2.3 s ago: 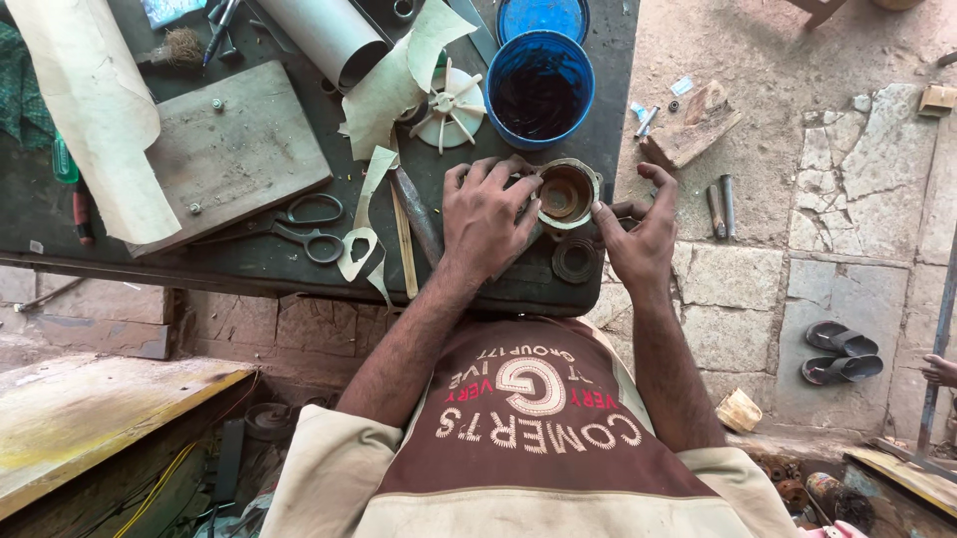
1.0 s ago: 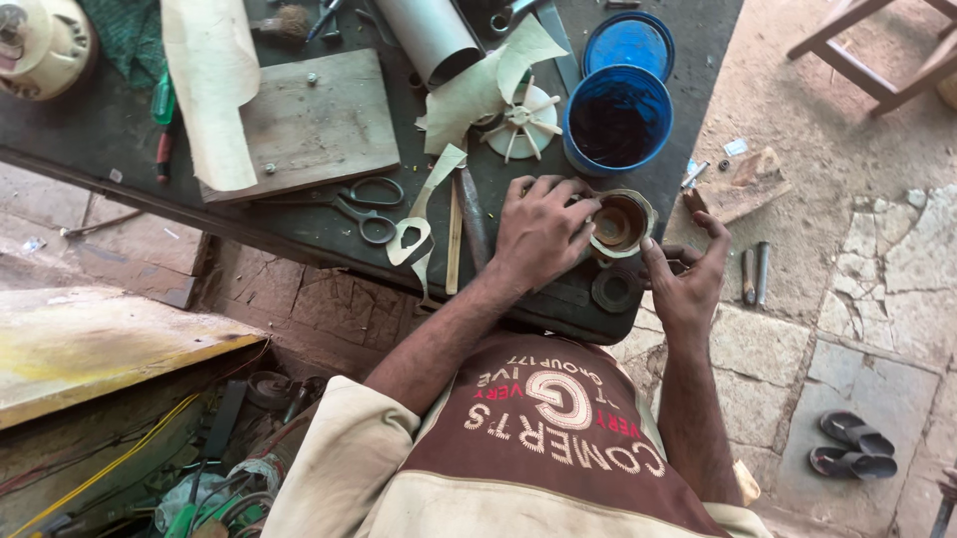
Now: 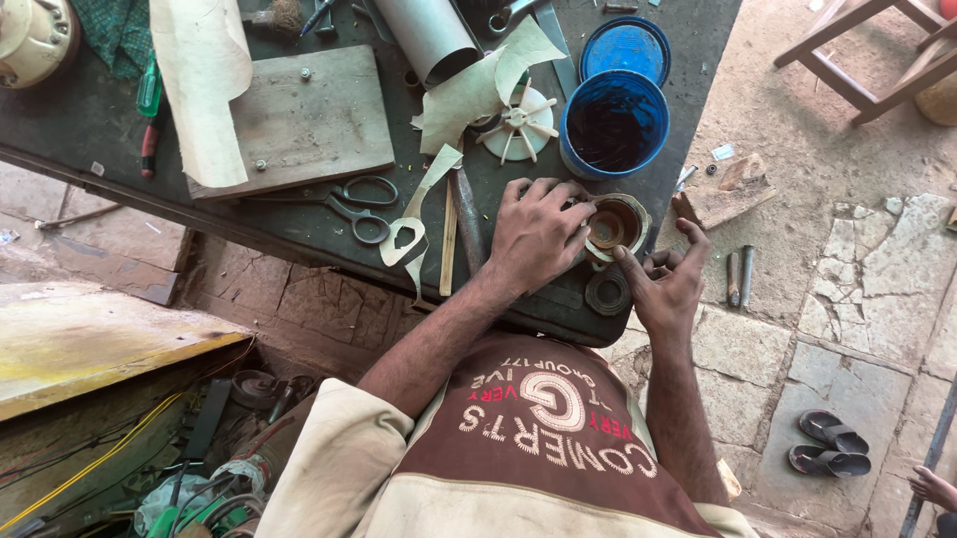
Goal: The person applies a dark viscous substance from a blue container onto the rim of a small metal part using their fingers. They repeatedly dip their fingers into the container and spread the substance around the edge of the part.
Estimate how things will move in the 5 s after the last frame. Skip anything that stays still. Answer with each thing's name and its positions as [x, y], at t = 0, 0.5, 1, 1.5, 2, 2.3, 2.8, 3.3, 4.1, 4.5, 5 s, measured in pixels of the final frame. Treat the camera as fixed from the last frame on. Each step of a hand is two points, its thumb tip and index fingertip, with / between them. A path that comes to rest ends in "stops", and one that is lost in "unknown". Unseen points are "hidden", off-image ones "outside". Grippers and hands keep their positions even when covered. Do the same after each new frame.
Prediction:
small round metal housing: [613, 227] [616, 226] [618, 224] [620, 218] [636, 219] [629, 230] [635, 231] [635, 230] [637, 234] [647, 231] [660, 207]
left hand: [588, 229]/[588, 208] [593, 236]/[590, 207] [597, 242]/[590, 205] [599, 252]/[592, 214] [611, 250]/[597, 221] [606, 244]/[597, 201] [612, 245]/[607, 201] [613, 250]/[606, 207] [612, 251]/[604, 211] [625, 260]/[618, 219] [638, 243]/[632, 202]
right hand: [617, 253]/[682, 226] [616, 250]/[681, 224] [608, 251]/[681, 221] [634, 247]/[677, 227] [675, 244]/[690, 230] [649, 258]/[689, 229] [656, 255]/[698, 230] [659, 255]/[702, 231] [663, 245]/[708, 215] [686, 242]/[730, 214] [692, 193]/[738, 159]

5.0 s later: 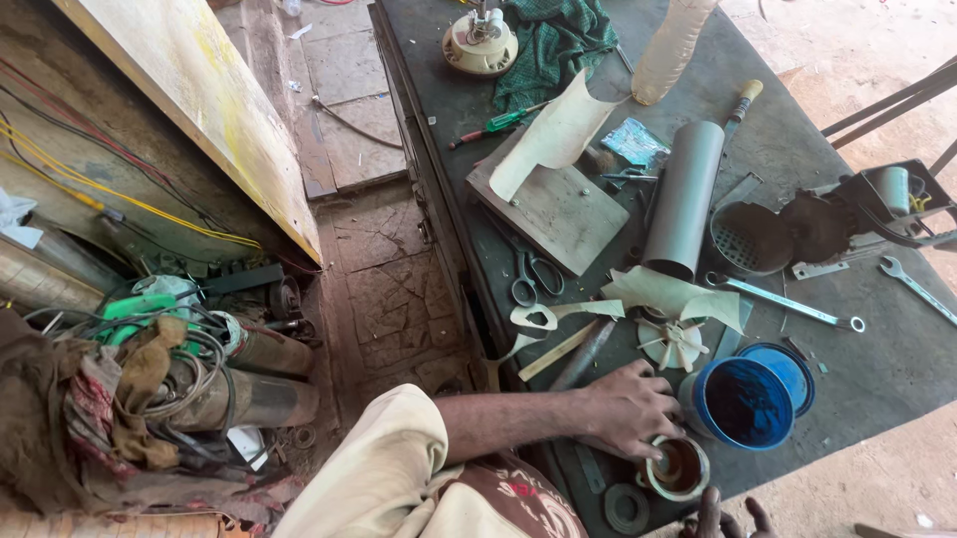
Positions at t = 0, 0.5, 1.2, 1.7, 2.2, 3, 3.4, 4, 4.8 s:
small round metal housing: [676, 466] [667, 469] [661, 481] [660, 483] [684, 488] [696, 513] [685, 481] [649, 448] [654, 456]
left hand: [656, 464]/[674, 437] [653, 471]/[672, 444] [643, 479]/[661, 449] [643, 480]/[666, 452] [658, 487]/[672, 461] [666, 493]/[669, 475] [653, 463]/[659, 443] [635, 442]/[660, 420] [636, 446]/[665, 427]
right hand: [698, 486]/[745, 499] [696, 483]/[741, 492] [697, 490]/[740, 491] [693, 489]/[736, 493] [717, 492]/[751, 495] [729, 500]/[764, 510] [716, 481]/[750, 496] [685, 465]/[719, 471] [670, 466]/[720, 467]

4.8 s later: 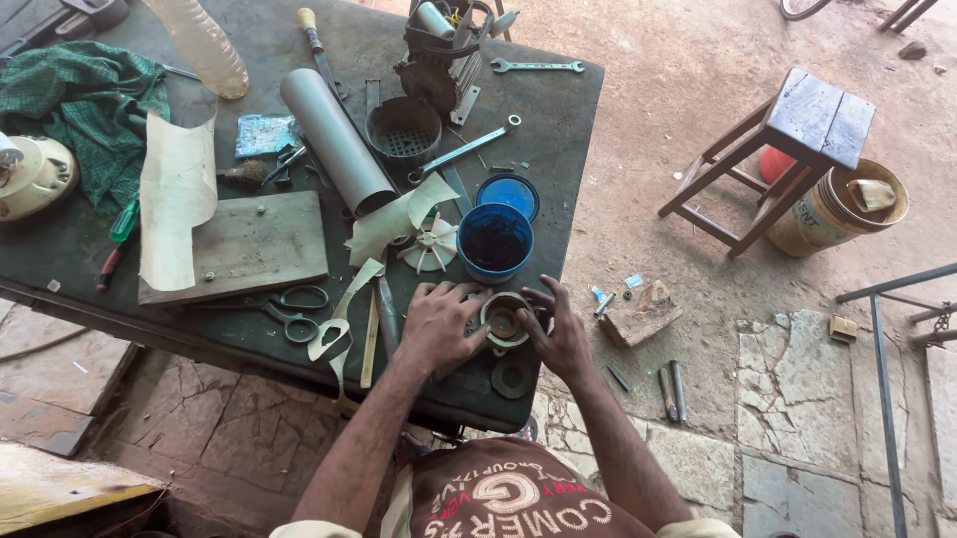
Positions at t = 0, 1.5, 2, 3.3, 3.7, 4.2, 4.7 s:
small round metal housing: [505, 320] [493, 312] [488, 310] [493, 310] [497, 310] [504, 312] [504, 313]
right hand: [519, 313]/[544, 276] [491, 320]/[513, 278] [482, 322]/[505, 277] [482, 321]/[503, 277] [495, 319]/[515, 278] [507, 328]/[529, 286] [512, 337]/[539, 295]

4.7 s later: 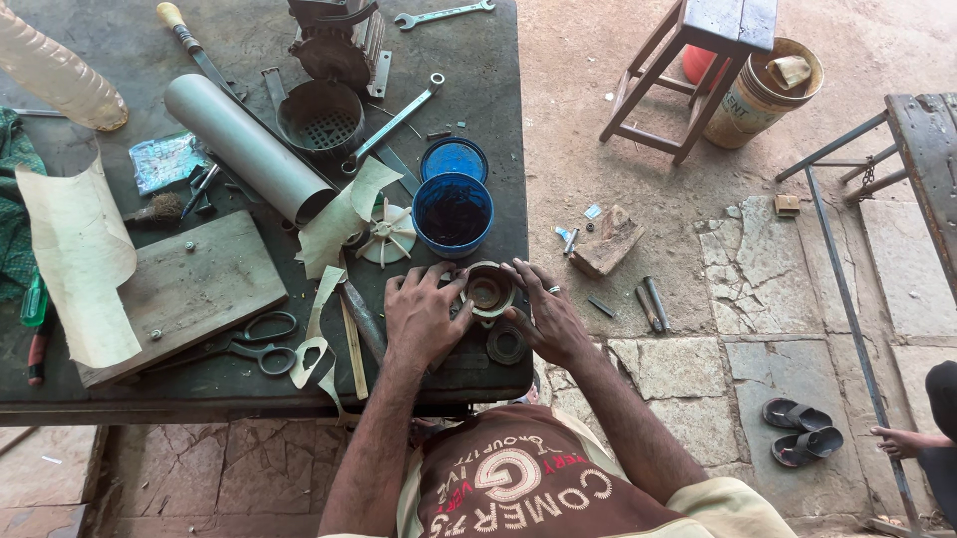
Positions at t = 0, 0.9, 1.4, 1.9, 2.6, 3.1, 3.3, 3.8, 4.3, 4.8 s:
right hand: [503, 313]/[517, 261] [504, 336]/[517, 278] [506, 336]/[521, 280] [501, 342]/[517, 286] [505, 342]/[519, 288] [495, 352]/[507, 293] [492, 355]/[504, 295] [481, 366]/[488, 304] [481, 362]/[486, 301] [487, 360]/[491, 297]

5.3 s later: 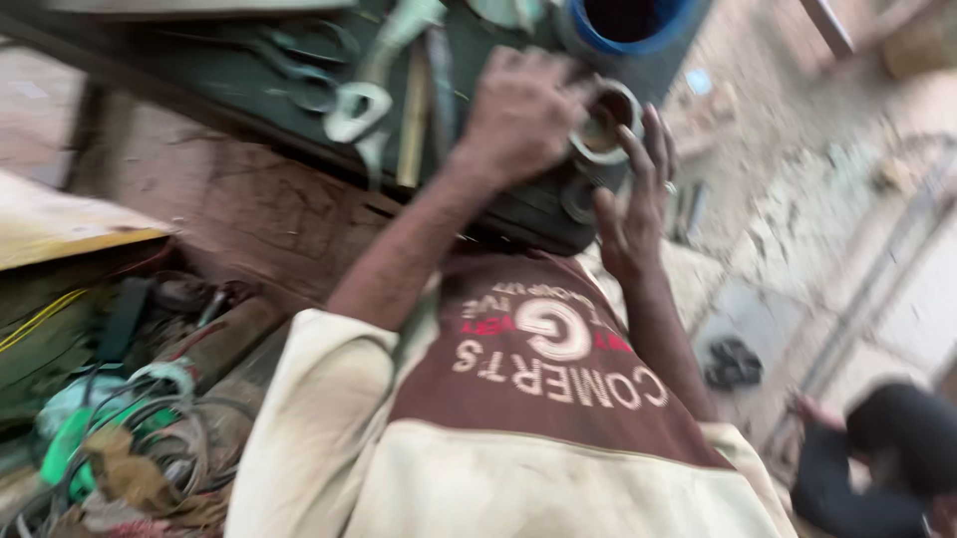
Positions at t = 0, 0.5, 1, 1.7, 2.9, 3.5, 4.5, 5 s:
left hand: [571, 115]/[591, 83] [562, 89]/[583, 70] [569, 95]/[579, 77] [564, 101]/[582, 84] [580, 119]/[583, 88] [579, 115]/[583, 86] [583, 121]/[591, 83] [589, 118]/[592, 76]
right hand: [598, 195]/[626, 134] [558, 175]/[581, 111] [550, 189]/[569, 126] [656, 200]/[604, 162] [597, 210]/[638, 149] [588, 218]/[609, 163] [633, 162]/[647, 119] [639, 113]/[646, 59]

